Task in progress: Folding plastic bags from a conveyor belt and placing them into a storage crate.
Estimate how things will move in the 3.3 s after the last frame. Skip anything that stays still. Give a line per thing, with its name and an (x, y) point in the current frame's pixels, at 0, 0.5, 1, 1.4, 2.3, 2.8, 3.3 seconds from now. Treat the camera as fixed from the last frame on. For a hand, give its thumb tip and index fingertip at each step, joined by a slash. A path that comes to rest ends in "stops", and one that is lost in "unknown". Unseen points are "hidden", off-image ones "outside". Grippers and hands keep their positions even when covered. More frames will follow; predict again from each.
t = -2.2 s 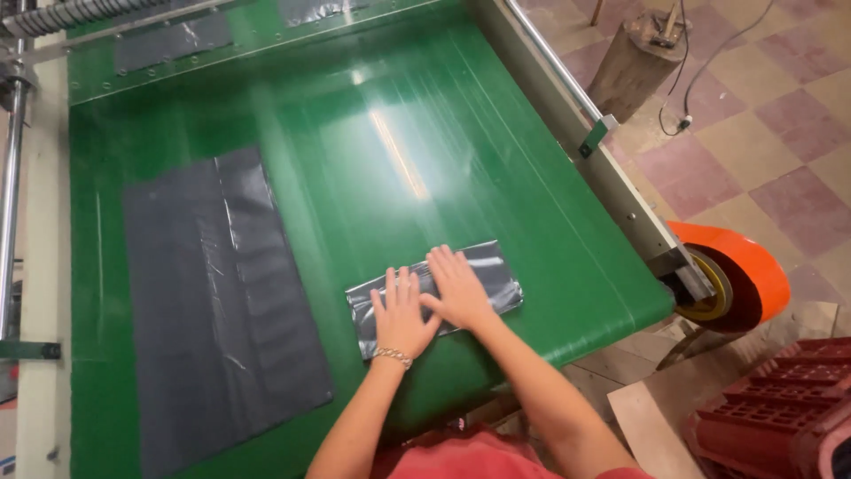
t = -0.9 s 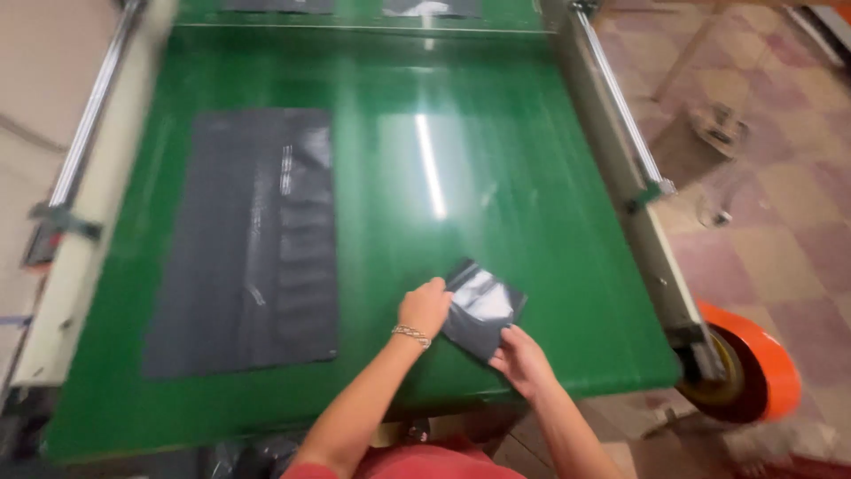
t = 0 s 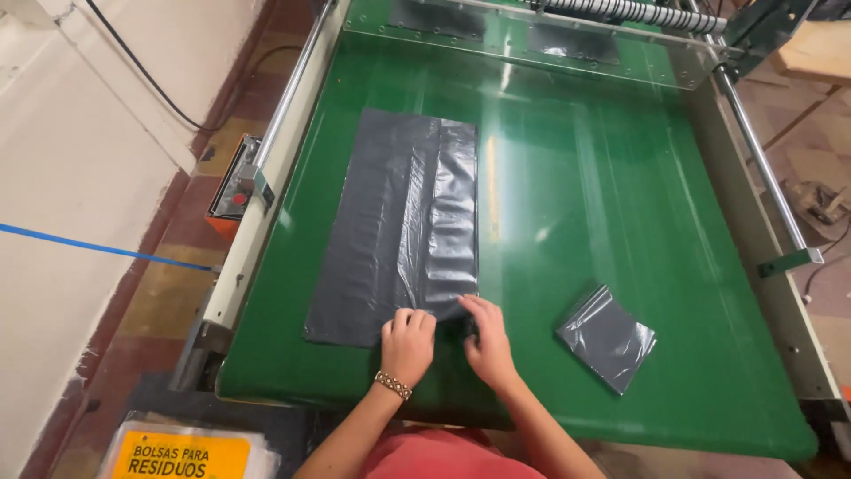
dark gray plastic bag: (402, 229) (408, 241) (418, 266) (416, 252) (407, 259) (408, 267) (424, 301)
left hand: (432, 331)/(431, 325) (329, 341)/(342, 327) (360, 244)/(361, 236) (374, 187)/(371, 184) (325, 200)/(362, 217) (352, 287)/(340, 253) (402, 339)/(387, 334)
right hand: (473, 339)/(460, 298) (469, 343)/(460, 338) (495, 284)/(496, 279) (473, 202)/(482, 196) (462, 267)/(461, 258) (463, 298)/(459, 294) (403, 349)/(392, 330)

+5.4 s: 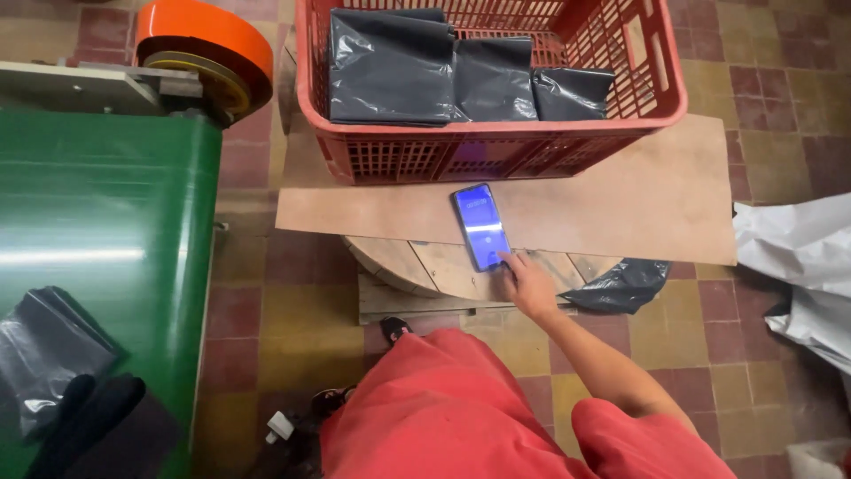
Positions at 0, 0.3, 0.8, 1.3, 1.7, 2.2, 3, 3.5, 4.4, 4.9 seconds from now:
dark gray plastic bag: (51, 354) (51, 354) (51, 354) (51, 354) (51, 354) (25, 369) (40, 366) (200, 283) (478, 86) (478, 64)
dark gray plastic bag: hidden hidden hidden hidden (183, 446) (4, 389) (26, 376) (195, 291) (479, 90) (480, 67)
right hand: (506, 272)/(498, 256) (506, 269)/(496, 253) (499, 258)/(486, 243) (493, 251)/(490, 243) (246, 429)/(219, 364) (28, 348)/(46, 324) (49, 359)/(33, 316) (247, 253)/(200, 230) (481, 68)/(497, 76) (468, 112)/(477, 106)

